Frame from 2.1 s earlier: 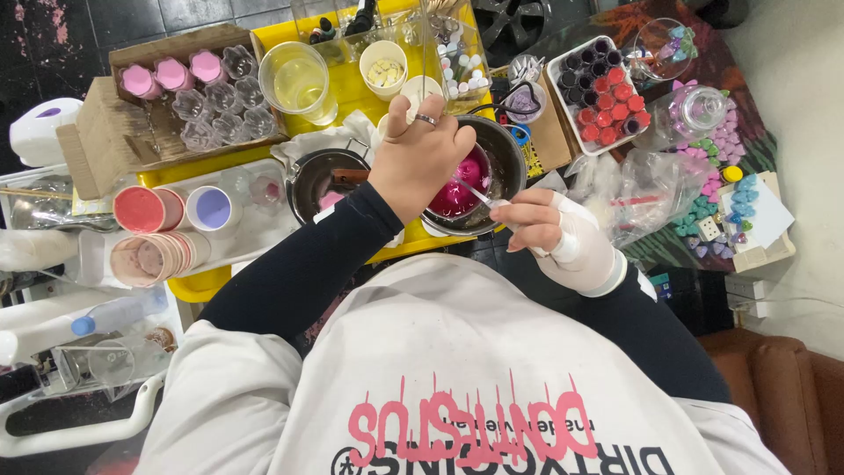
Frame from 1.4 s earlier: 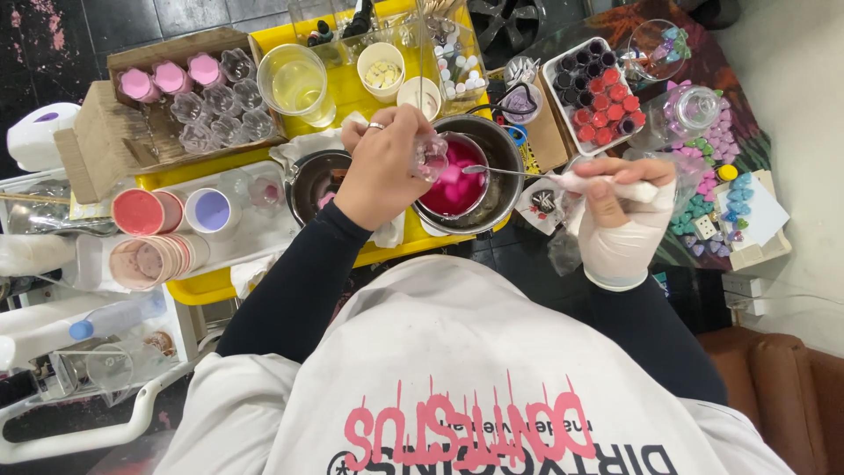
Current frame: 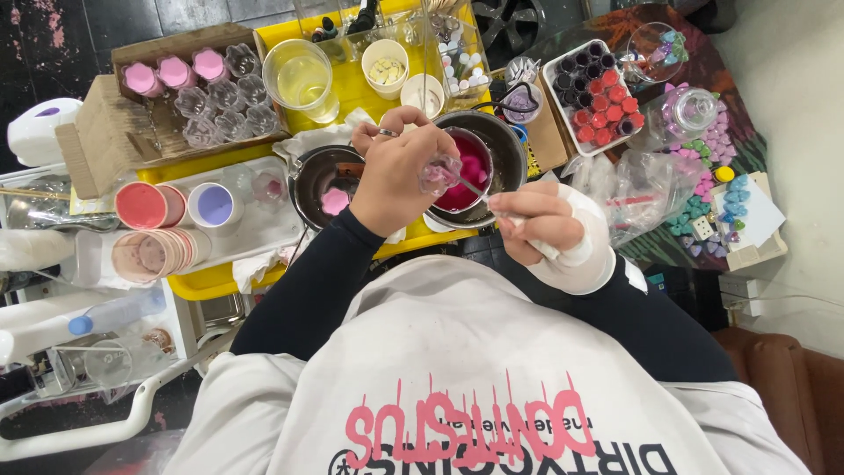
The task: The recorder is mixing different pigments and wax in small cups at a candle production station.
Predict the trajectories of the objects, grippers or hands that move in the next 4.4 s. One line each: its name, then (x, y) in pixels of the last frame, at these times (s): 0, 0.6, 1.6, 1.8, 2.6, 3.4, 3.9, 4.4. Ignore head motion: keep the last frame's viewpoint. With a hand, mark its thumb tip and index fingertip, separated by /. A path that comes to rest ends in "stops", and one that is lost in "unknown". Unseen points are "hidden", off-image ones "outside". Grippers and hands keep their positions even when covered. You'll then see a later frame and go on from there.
clear flower-shaped plastic mold: (439, 174) (456, 163) (446, 160) (446, 162) (452, 165) (442, 163) (452, 158) (451, 163)
metal spoon with white wrapped handle: (501, 211) (508, 190) (518, 182) (497, 191) (505, 216) (515, 209) (499, 190) (512, 178)
left hand: (442, 178)/(450, 160) (450, 146)/(455, 152) (438, 156)/(458, 142) (436, 161)/(457, 148) (437, 154)/(461, 151) (439, 143)/(451, 144) (439, 149)/(460, 138) (440, 162)/(461, 148)
right hand: (499, 220)/(522, 225) (514, 198)/(540, 197) (534, 199)/(564, 193) (496, 200)/(518, 202) (508, 223)/(527, 233) (528, 222)/(556, 219) (502, 203)/(524, 202) (515, 193)/(542, 189)

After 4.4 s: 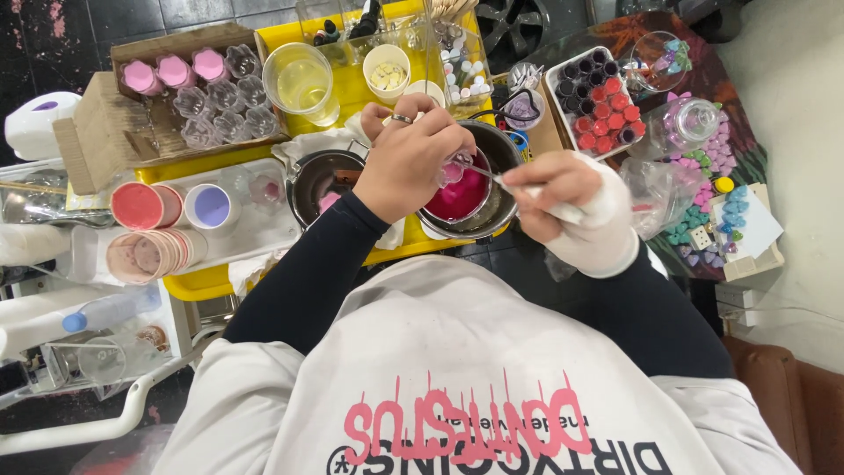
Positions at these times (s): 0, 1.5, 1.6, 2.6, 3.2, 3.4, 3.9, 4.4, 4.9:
clear flower-shaped plastic mold: (454, 168) (453, 165) (453, 164) (437, 180) (436, 182) (438, 183) (438, 184) (450, 173) (460, 166)
metal spoon with white wrapped handle: (514, 185) (534, 190) (530, 184) (485, 218) (486, 223) (486, 219) (497, 207) (497, 210) (533, 208)
left hand: (443, 166)/(464, 153) (438, 164)/(457, 142) (453, 174)/(453, 139) (446, 196)/(446, 163) (442, 198)/(444, 166) (439, 192)/(445, 164) (439, 192)/(447, 165) (438, 178)/(458, 157) (452, 147)/(462, 151)
right hand: (517, 199)/(544, 196) (544, 196)/(579, 194) (538, 193)/(570, 187) (484, 229)/(506, 238) (488, 237)/(509, 242) (485, 234)/(505, 238) (499, 221)/(527, 224) (495, 220)/(520, 223) (541, 217)/(569, 222)

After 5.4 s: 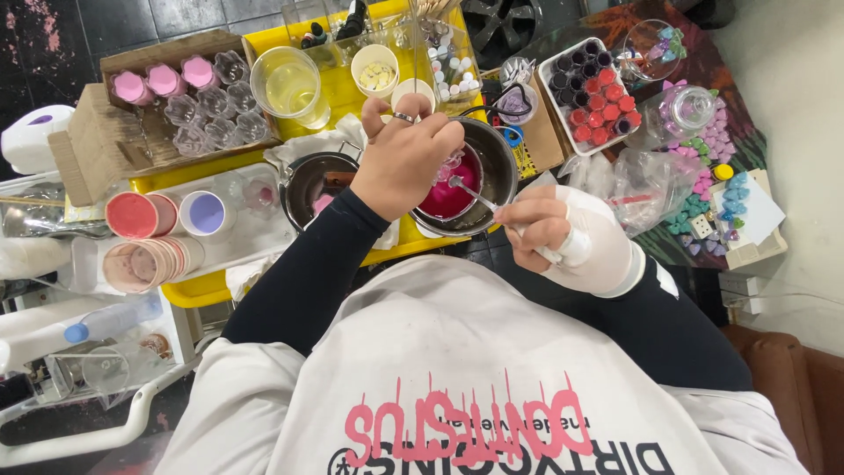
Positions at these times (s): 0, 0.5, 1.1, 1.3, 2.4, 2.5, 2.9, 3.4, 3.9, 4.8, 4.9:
clear flower-shaped plastic mold: (448, 166) (446, 168) (446, 165) (443, 160) (443, 158) (445, 157) (439, 159) (432, 160) (434, 185) (429, 177) (429, 176)
metal spoon with white wrapped handle: (505, 215) (504, 214) (509, 203) (518, 208) (525, 193) (512, 196) (484, 208) (572, 209) (491, 228) (486, 237) (496, 235)
left hand: (429, 149)/(449, 151) (424, 153)/(445, 150) (433, 152)/(447, 148) (431, 146)/(443, 144) (432, 144)/(448, 136) (433, 144)/(445, 142) (438, 141)/(447, 141) (443, 168)/(444, 144) (456, 182)/(451, 166) (442, 162)/(435, 152) (441, 163)/(435, 151)
right hand: (507, 230)/(529, 236) (508, 230)/(529, 236) (514, 215)/(537, 218) (523, 215)/(550, 218) (534, 199)/(557, 207) (512, 206)/(536, 210) (479, 218)/(492, 224) (599, 213)/(630, 216) (494, 243)/(521, 253) (494, 241)/(522, 250) (507, 243)/(536, 250)

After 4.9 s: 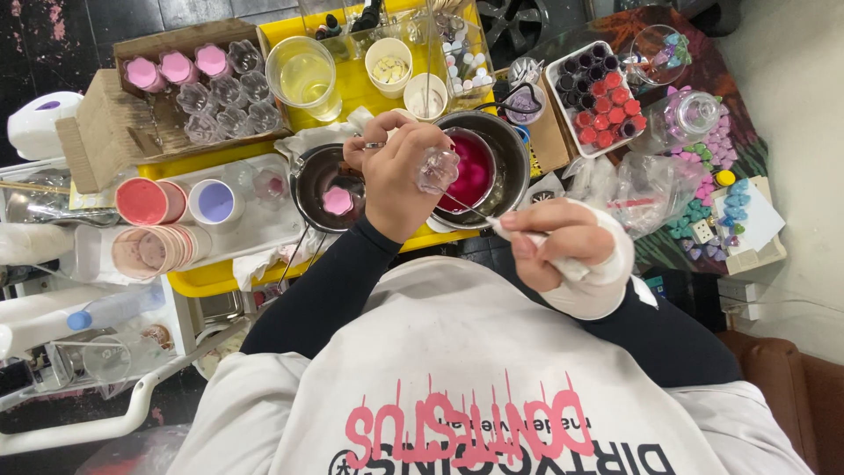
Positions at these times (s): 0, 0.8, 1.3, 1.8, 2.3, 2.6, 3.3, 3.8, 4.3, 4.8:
clear flower-shaped plastic mold: (437, 170) (451, 159) (451, 154) (456, 159) (462, 165) (461, 173) (444, 151) (442, 184) stops
metal spoon with white wrapped handle: (504, 230) (539, 177) (545, 172) (572, 187) (540, 216) (536, 214) (566, 191) (536, 241) (497, 236) (508, 213)
left hand: (449, 158)/(443, 145) (439, 151)/(455, 134) (432, 142)/(449, 127) (426, 134)/(464, 106) (454, 137)/(496, 115) (453, 134)/(495, 116) (443, 157)/(447, 135) (478, 177)/(454, 161) (467, 172)/(453, 165) (449, 192)/(453, 170)
right hand: (515, 238)/(545, 245) (579, 163)/(603, 162) (591, 159)/(611, 153) (623, 173)/(644, 174) (564, 229)/(594, 224) (553, 228)/(583, 228) (586, 194)/(619, 196) (574, 259)/(615, 254) (503, 246)/(532, 254) (515, 216)/(547, 217)

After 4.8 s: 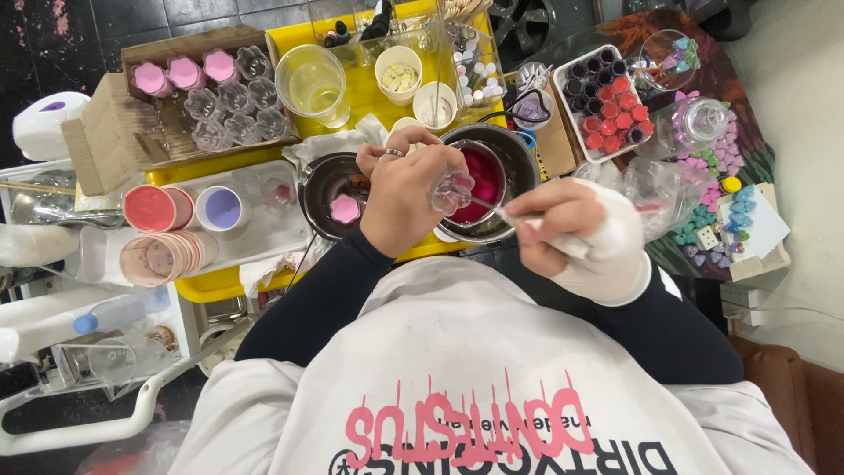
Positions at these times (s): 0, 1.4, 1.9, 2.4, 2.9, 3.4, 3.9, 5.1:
clear flower-shaped plastic mold: (451, 193) (452, 200) (447, 193) (419, 214) (249, 190) (193, 126) (217, 131) (192, 145)
metal spoon with white wrapped handle: (514, 219) (538, 230) (554, 235) (582, 192) (543, 210) (548, 207) (542, 205) (544, 201)
left hand: (454, 197)/(459, 175) (458, 200)/(462, 184) (459, 207)/(458, 180) (460, 231)/(437, 196) (294, 204)/(247, 169) (209, 133)/(183, 116) (226, 148)/(210, 127) (478, 193)/(477, 178)
right hand: (521, 221)/(553, 223) (549, 233)/(582, 236) (571, 241)/(605, 245) (610, 186)/(638, 191) (545, 216)/(558, 210) (553, 214)/(571, 215) (549, 211)/(566, 212) (553, 205)/(571, 204)

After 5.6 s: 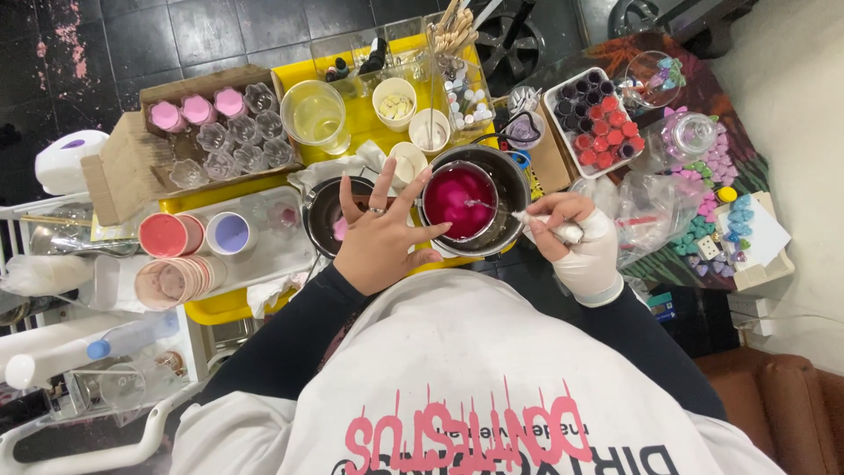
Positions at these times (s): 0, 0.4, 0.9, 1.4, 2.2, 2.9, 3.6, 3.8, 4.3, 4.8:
metal spoon with white wrapped handle: (524, 216) (523, 210) (520, 203) (475, 230) (468, 226) (469, 250) (510, 195) (513, 207) (520, 206) (511, 204)
left hand: (440, 259)/(443, 229) (431, 245)/(431, 234) (397, 213)/(393, 174) (401, 212)/(395, 168) (365, 233)/(343, 201) (346, 223)/(318, 195) (358, 246)/(341, 224) (357, 243)/(342, 225) (356, 239)/(336, 223) (352, 239)/(331, 217)
right hand: (534, 225)/(551, 222) (533, 218)/(550, 215) (520, 211)/(531, 201) (467, 245)/(475, 229) (468, 242)/(472, 235) (480, 279)/(485, 280) (513, 210)/(522, 201) (519, 219)/(524, 212) (530, 217)/(537, 209) (521, 212)/(531, 203)

